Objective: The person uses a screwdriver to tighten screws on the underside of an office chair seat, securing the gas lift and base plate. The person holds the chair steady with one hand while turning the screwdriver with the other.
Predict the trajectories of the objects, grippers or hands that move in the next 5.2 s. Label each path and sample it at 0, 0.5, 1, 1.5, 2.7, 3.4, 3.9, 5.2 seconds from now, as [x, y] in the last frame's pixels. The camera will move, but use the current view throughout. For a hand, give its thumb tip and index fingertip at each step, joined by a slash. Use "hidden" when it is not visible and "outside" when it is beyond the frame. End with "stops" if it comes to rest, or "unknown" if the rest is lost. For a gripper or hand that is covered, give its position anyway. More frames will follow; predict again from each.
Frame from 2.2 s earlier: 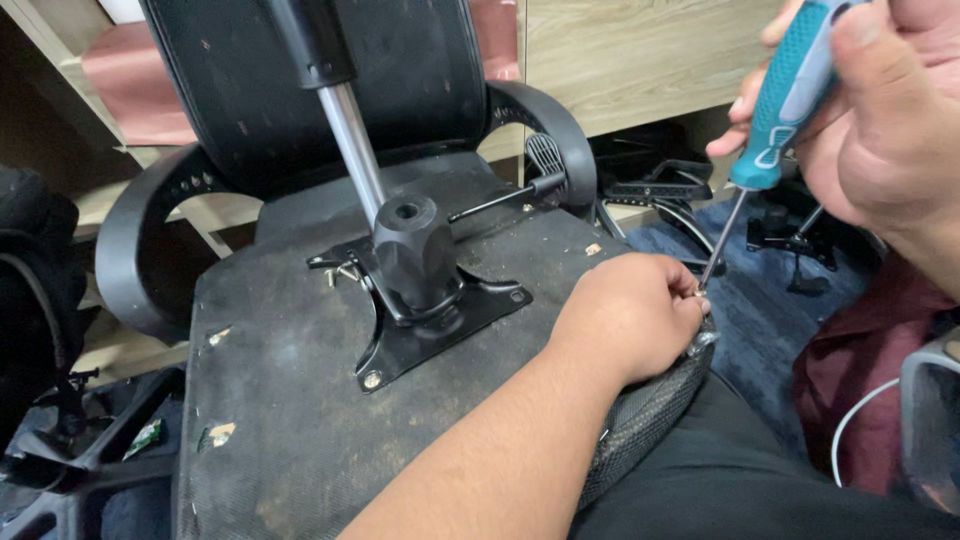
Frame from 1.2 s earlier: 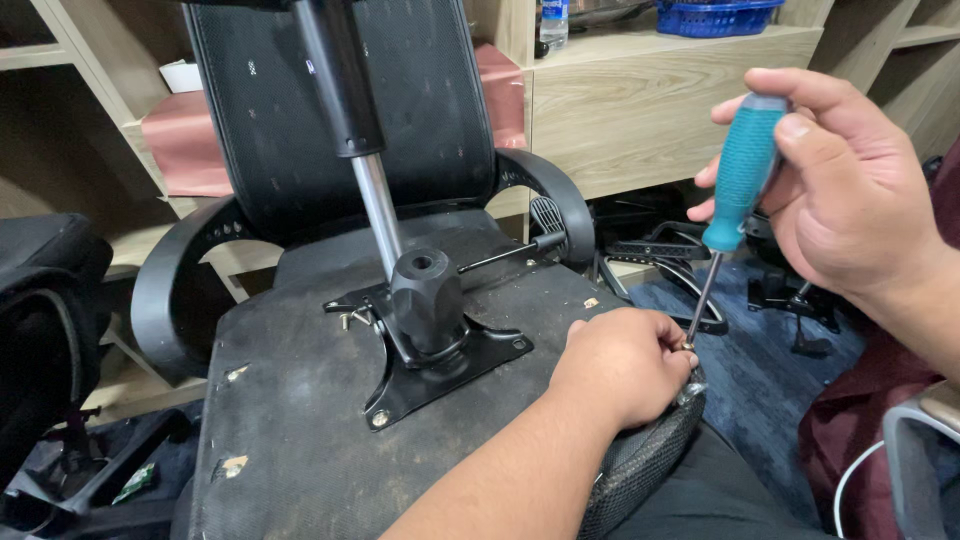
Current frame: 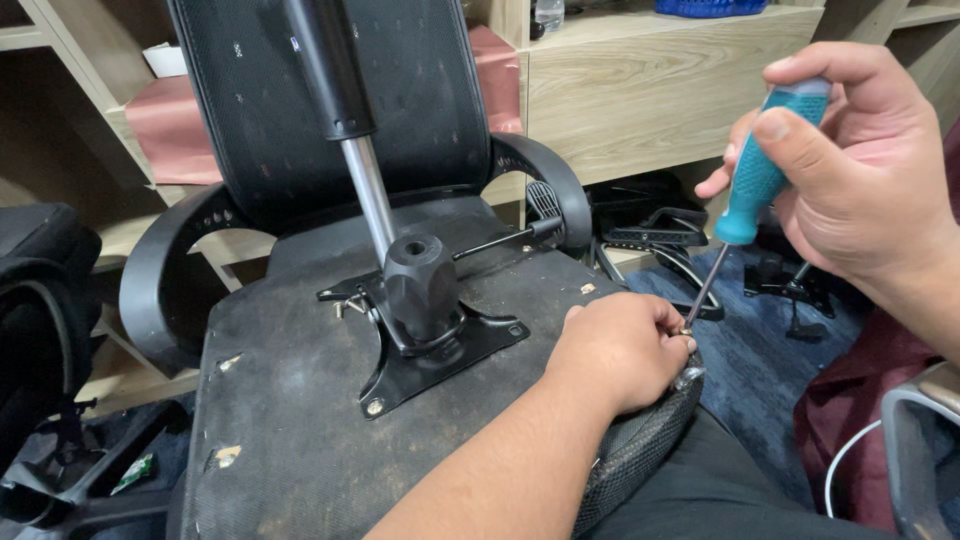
teal and grey screwdriver: [749, 193] [746, 191] [738, 189] [721, 198] [732, 187] [736, 193] [734, 196] [724, 193]
right hand: [776, 116]/[763, 81] [784, 114]/[765, 73] [797, 106]/[767, 62] [704, 140]/[711, 84] [786, 110]/[749, 69] [743, 127]/[740, 76] [748, 125]/[745, 90] [737, 130]/[752, 64]

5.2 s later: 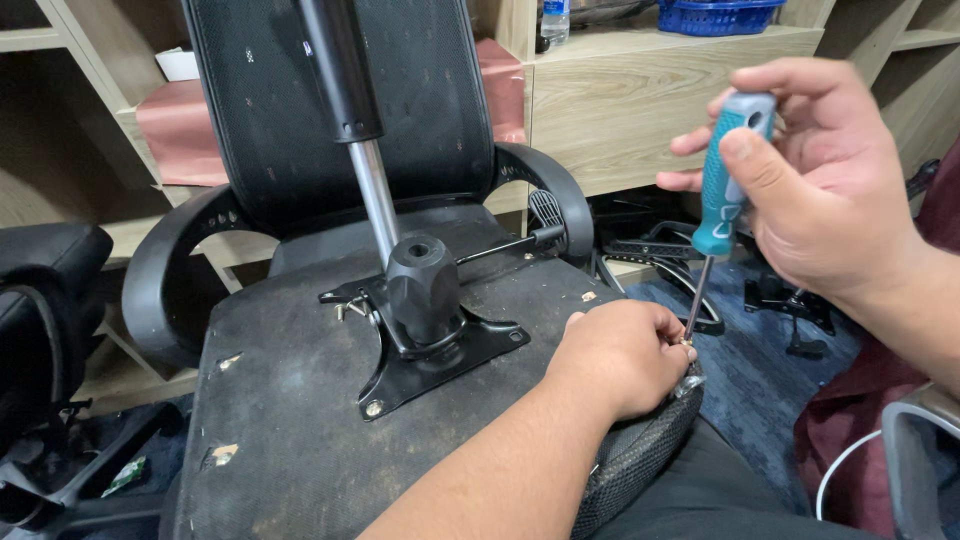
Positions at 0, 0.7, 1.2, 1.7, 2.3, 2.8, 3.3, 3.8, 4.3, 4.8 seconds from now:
right hand: [734, 146]/[749, 83] [730, 150]/[735, 112] [741, 133]/[738, 84] [751, 133]/[745, 107] [786, 117]/[757, 95] [789, 127]/[756, 92] [779, 142]/[743, 97] [772, 129]/[741, 94] [761, 124]/[739, 88] [754, 130]/[738, 94]

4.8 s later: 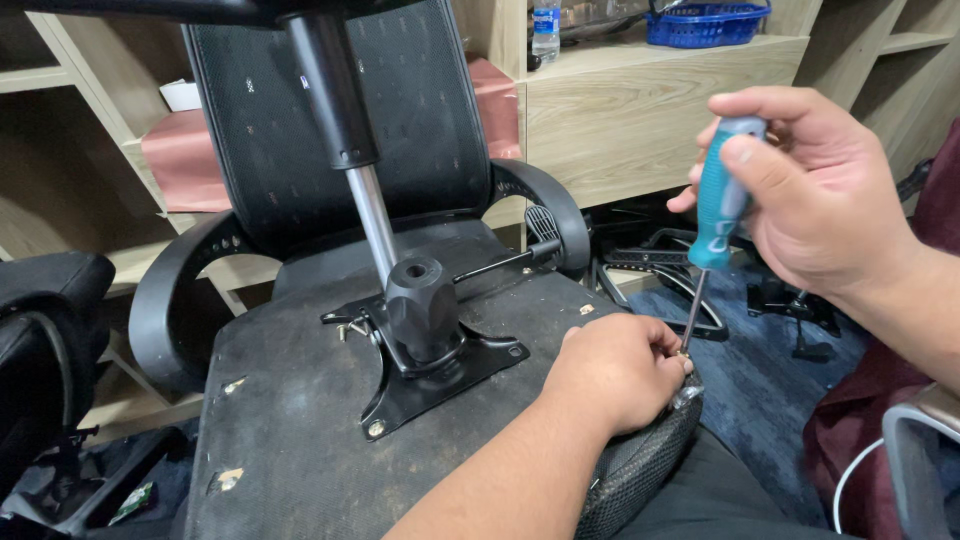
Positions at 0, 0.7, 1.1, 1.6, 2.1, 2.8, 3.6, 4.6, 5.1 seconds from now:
left hand: [686, 369]/[674, 369] [693, 369]/[685, 350] [700, 353]/[687, 351] [695, 354]/[689, 351] [692, 350]/[686, 353] [689, 357]/[685, 356] [687, 360]/[681, 361] [691, 372]/[682, 367] [690, 374]/[682, 368]
right hand: [733, 146]/[716, 112] [722, 156]/[727, 128] [721, 159]/[719, 134] [732, 160]/[715, 126] [758, 139]/[726, 116] [728, 153]/[721, 105] [742, 158]/[711, 123] [749, 153]/[721, 120] [741, 154]/[712, 114]

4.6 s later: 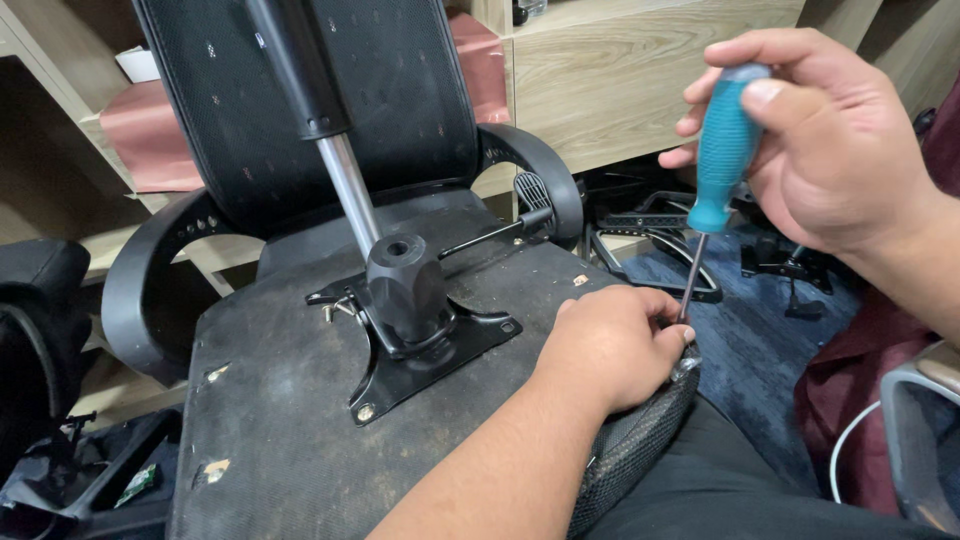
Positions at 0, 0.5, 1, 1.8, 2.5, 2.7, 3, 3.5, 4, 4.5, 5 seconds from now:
teal and grey screwdriver: [718, 180] [711, 184] [703, 190] [711, 195] [713, 190] [707, 190] [722, 182] [722, 190] [735, 185] stops
right hand: [758, 100]/[727, 64] [749, 102]/[718, 57] [751, 112]/[708, 77] [719, 136]/[704, 86] [774, 96]/[726, 68] [740, 106]/[714, 65] [747, 102]/[736, 63] [746, 119]/[735, 69] [781, 108]/[767, 64] [827, 100]/[780, 57] [786, 109]/[770, 61]

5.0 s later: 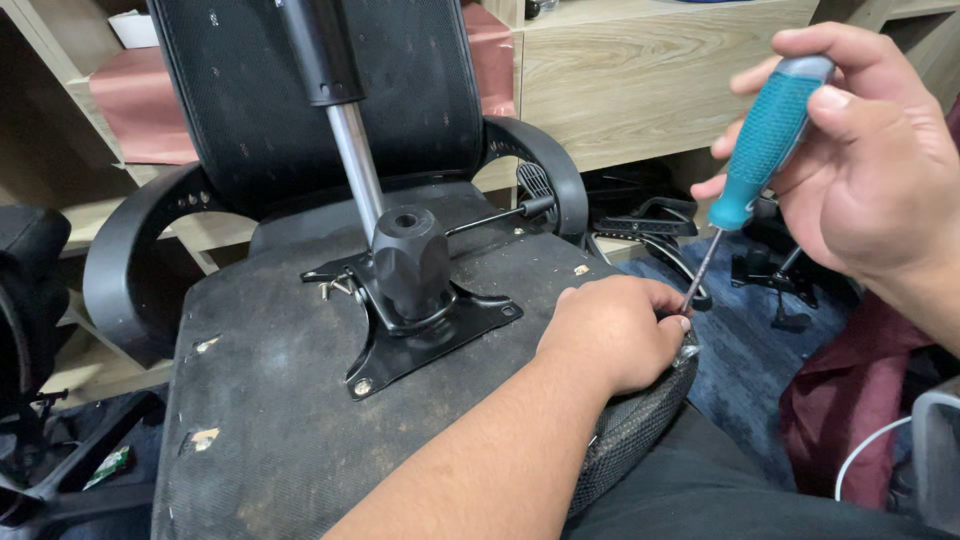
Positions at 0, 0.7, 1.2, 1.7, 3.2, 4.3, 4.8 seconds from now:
right hand: [812, 99]/[797, 51] [769, 119]/[768, 50] [781, 108]/[775, 62] [787, 109]/[783, 64] [826, 82]/[795, 50] [784, 113]/[773, 73] [783, 111]/[776, 77]

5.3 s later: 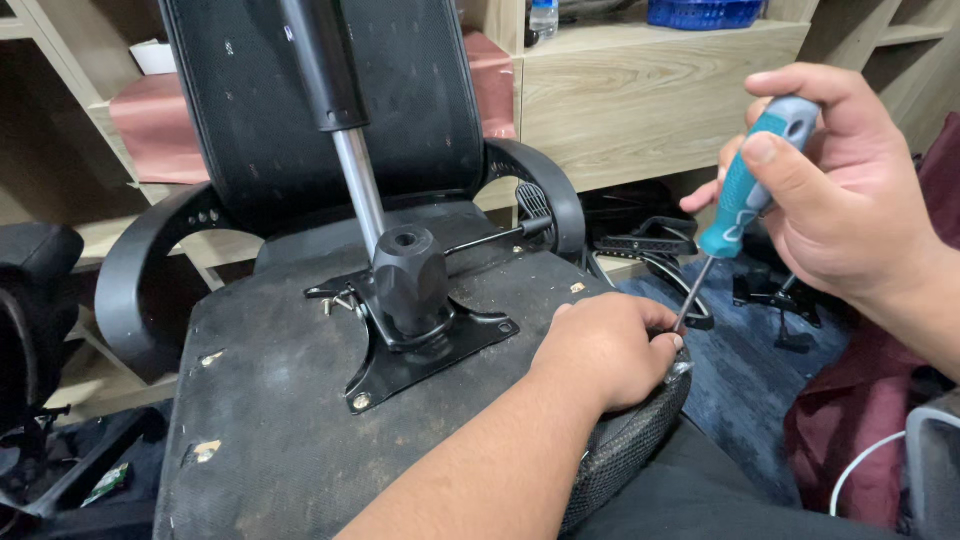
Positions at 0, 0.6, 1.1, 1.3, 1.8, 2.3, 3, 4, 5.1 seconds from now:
right hand: [764, 151]/[755, 91] [801, 129]/[766, 91] [794, 134]/[765, 99] [757, 147]/[746, 103] [746, 166]/[744, 115] [749, 158]/[735, 106] [784, 135]/[746, 95] [734, 157]/[737, 101] [755, 152]/[742, 91]

